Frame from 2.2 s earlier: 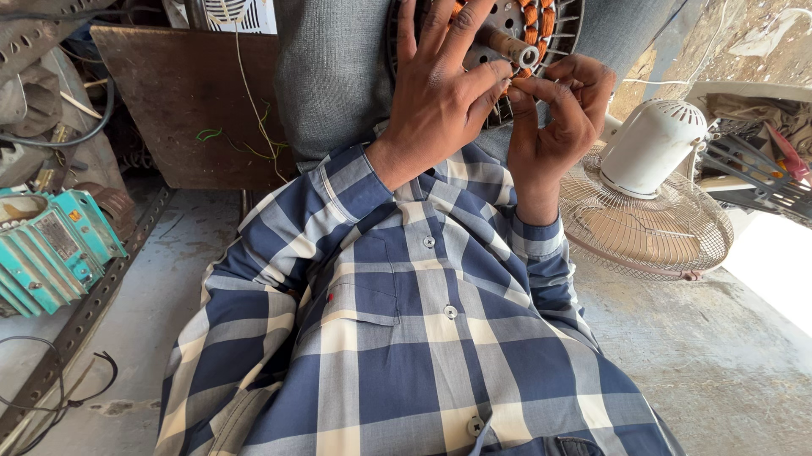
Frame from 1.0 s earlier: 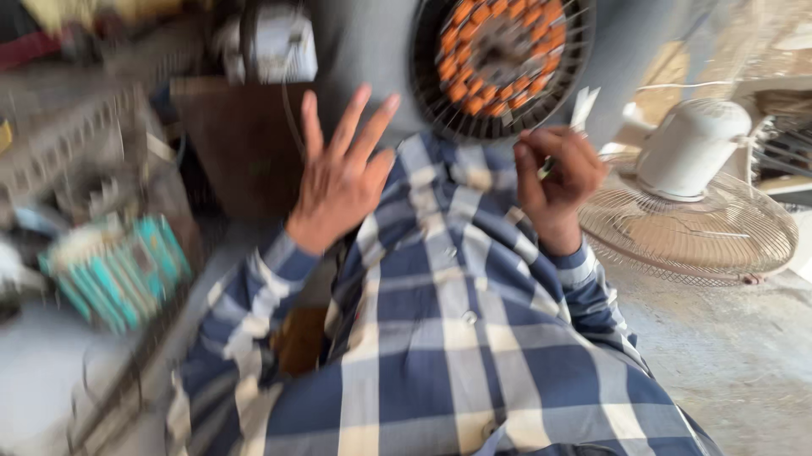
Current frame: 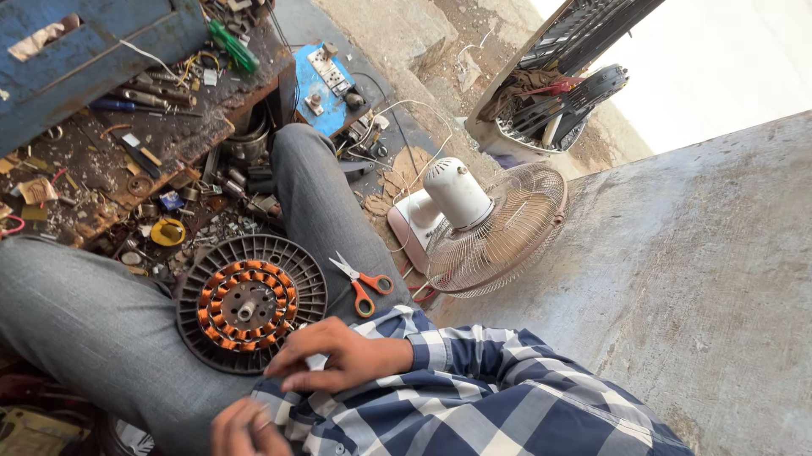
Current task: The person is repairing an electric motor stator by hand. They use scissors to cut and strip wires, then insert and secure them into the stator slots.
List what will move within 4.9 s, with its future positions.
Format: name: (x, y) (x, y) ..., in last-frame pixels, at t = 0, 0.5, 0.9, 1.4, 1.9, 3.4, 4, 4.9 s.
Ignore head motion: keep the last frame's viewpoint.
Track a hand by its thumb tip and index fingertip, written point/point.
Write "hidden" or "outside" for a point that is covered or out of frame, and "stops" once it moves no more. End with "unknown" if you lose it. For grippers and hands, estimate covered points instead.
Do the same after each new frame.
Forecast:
copper-coil motor stator on black ribbed spool: (249, 305) (249, 305) (239, 312) (257, 300) (253, 304) (256, 290) (264, 290) (266, 289)
left hand: (257, 403)/(260, 407) (274, 368)/(276, 368) (258, 338)/(252, 330) (266, 332)/(261, 324) (283, 320)/(269, 314) (299, 289)/(291, 283) (302, 284)/(298, 281) (305, 283)/(299, 278)
right hand: (291, 389)/(278, 377) (305, 362)/(304, 359) (316, 311)/(312, 306) (303, 303)/(298, 299) (324, 285)/(321, 282) (319, 259)/(319, 255) (316, 264)/(314, 258) (315, 263)/(312, 259)

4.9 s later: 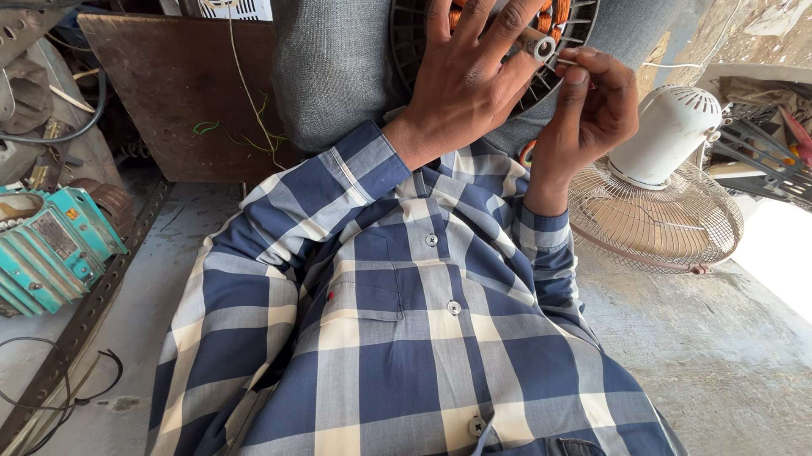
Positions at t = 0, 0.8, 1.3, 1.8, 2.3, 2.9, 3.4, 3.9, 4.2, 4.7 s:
left hand: (524, 63)/(528, 51) (525, 62)/(532, 46) (525, 63)/(531, 50) (528, 61)/(534, 48) (528, 64)/(535, 47) (534, 65)/(522, 62) (524, 58)/(515, 52) (525, 59)/(520, 53) (521, 59)/(511, 63) (517, 63)/(516, 63)
right hand: (578, 67)/(582, 58) (567, 65)/(572, 55) (567, 66)/(573, 56) (571, 69)/(576, 59) (572, 75)/(578, 67) (556, 75)/(560, 67) (545, 64)/(560, 54) (541, 68)/(553, 50) (536, 69)/(555, 53) (537, 71)/(553, 63)

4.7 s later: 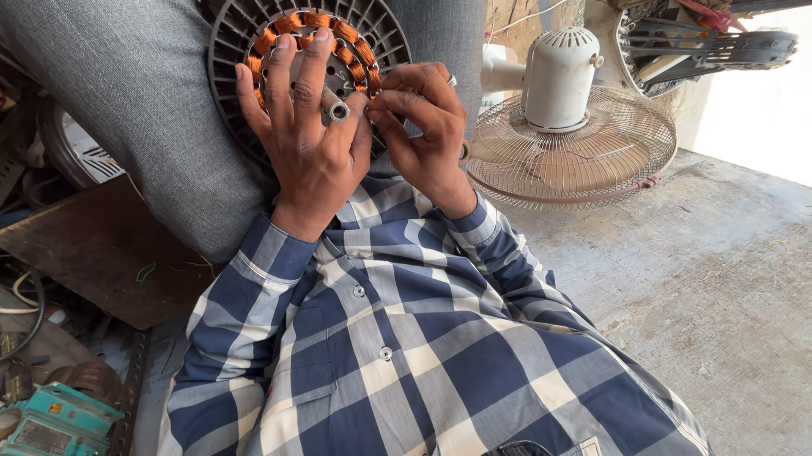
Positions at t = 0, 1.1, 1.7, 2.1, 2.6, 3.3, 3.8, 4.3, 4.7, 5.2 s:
copper-coil motor stator on black ribbed spool: (312, 76) (317, 73) (327, 78) (333, 82) (345, 89) (344, 86) (353, 85) (359, 79) (358, 75) (362, 84)
left hand: (357, 106)/(358, 105) (351, 100)/(353, 115) (345, 142)/(343, 141) (364, 153)/(369, 138) (360, 145)/(357, 133) (363, 143)/(367, 123) (370, 128)/(365, 119) (377, 124)/(371, 116) (381, 125)/(373, 111) (377, 138)/(383, 132)
right hand: (370, 112)/(375, 102) (634, 63)/(710, 38) (430, 116)/(433, 107) (378, 151)/(375, 144) (380, 140)/(385, 128) (367, 136)/(380, 125) (381, 133)/(387, 126) (390, 138)/(394, 135) (393, 137)/(396, 129) (392, 125)/(392, 119)

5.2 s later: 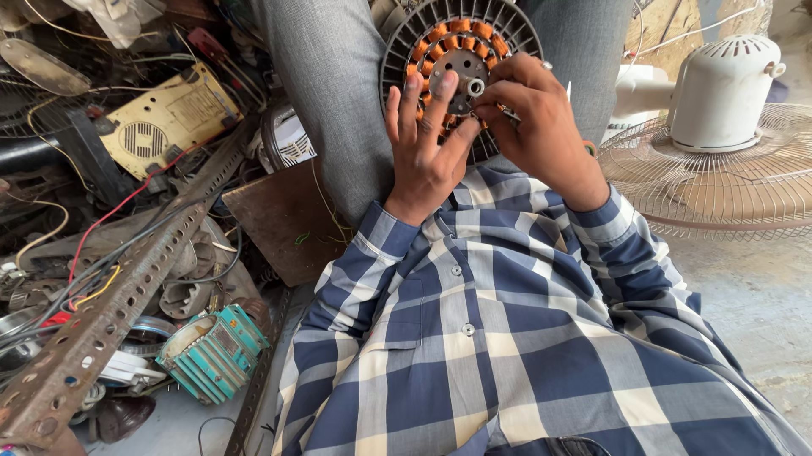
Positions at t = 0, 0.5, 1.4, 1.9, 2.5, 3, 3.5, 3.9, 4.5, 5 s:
copper-coil motor stator on black ribbed spool: (461, 79) (453, 82) (434, 75) stops
left hand: (472, 127)/(477, 122) (467, 124)/(464, 109) (453, 122)/(453, 115) (452, 126)/(451, 116) stops
right hand: (482, 111)/(481, 105) (487, 134)/(480, 118) (468, 121)/(467, 136) (459, 122)/(468, 121) (461, 122)/(463, 131) (464, 118)/(469, 133) (462, 127)/(466, 136) (463, 123)/(474, 124) (463, 124)/(463, 134) (464, 120)/(465, 140)

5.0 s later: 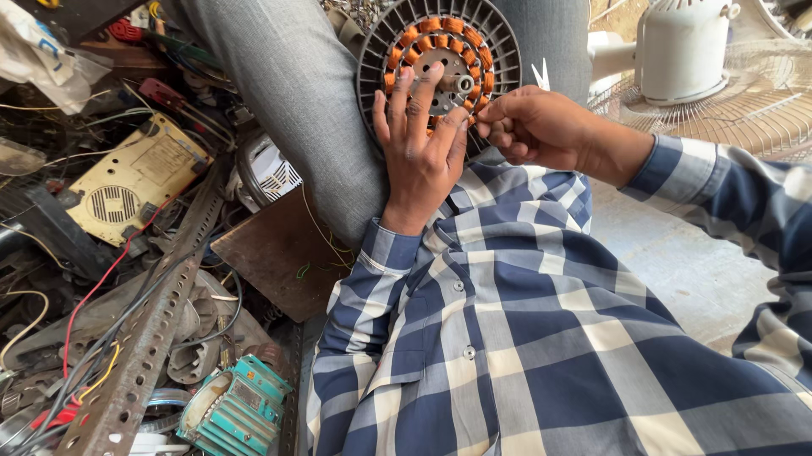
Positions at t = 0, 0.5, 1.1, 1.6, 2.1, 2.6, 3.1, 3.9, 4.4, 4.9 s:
copper-coil motor stator on black ribbed spool: (439, 75) (435, 79) (441, 82) (452, 76) (455, 70) (447, 76) (437, 80) (441, 89) (451, 87) (451, 87)
left hand: (465, 125)/(463, 116) (463, 126)/(461, 116) (468, 125)/(463, 115) (473, 128)/(471, 114) (476, 119)/(469, 107) (467, 124)/(460, 108) (435, 105)/(399, 79) (385, 64)/(364, 50) (194, 47)/outside (194, 39)/outside
right hand: (478, 113)/(482, 133) (484, 116)/(483, 124) (492, 133)/(498, 116) (496, 132)/(496, 120) (491, 109)/(498, 116) (519, 10)/(516, 5) (412, 11)/(405, 8) (405, 7)/(401, 4) unknown

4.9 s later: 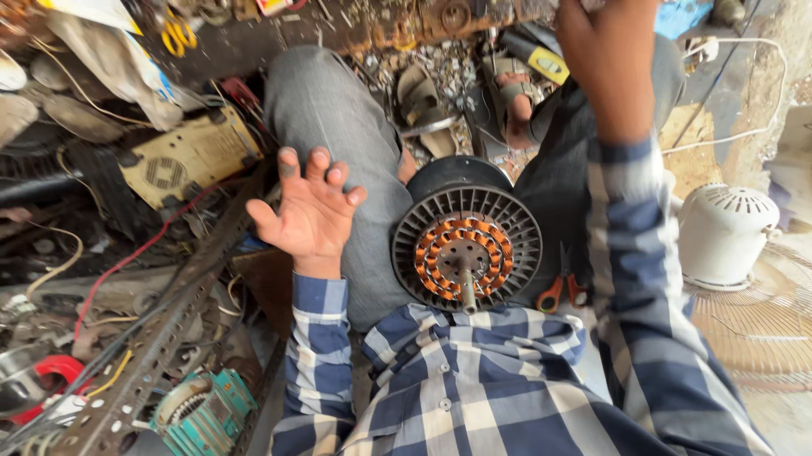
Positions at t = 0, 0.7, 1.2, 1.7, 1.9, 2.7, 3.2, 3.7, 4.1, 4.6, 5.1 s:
left hand: (248, 207)/(289, 159) (221, 188)/(263, 138) (256, 195)/(289, 137) (257, 208)/(299, 149) (249, 235)/(286, 173) (236, 273)/(261, 221) (259, 275)/(282, 236) (322, 228)/(345, 210) (307, 219)/(334, 200) (365, 291)/(360, 267) (318, 351)/(324, 354)
right hand: (596, 26)/outside (745, 120)/(729, 78) (696, 117)/(686, 88) (745, 135)/(730, 105) (768, 171)/(746, 121) outside outside/(248, 430) (622, 175)/(637, 168) (629, 173)/(642, 212) (613, 146)/(643, 162) (622, 160)/(663, 160)

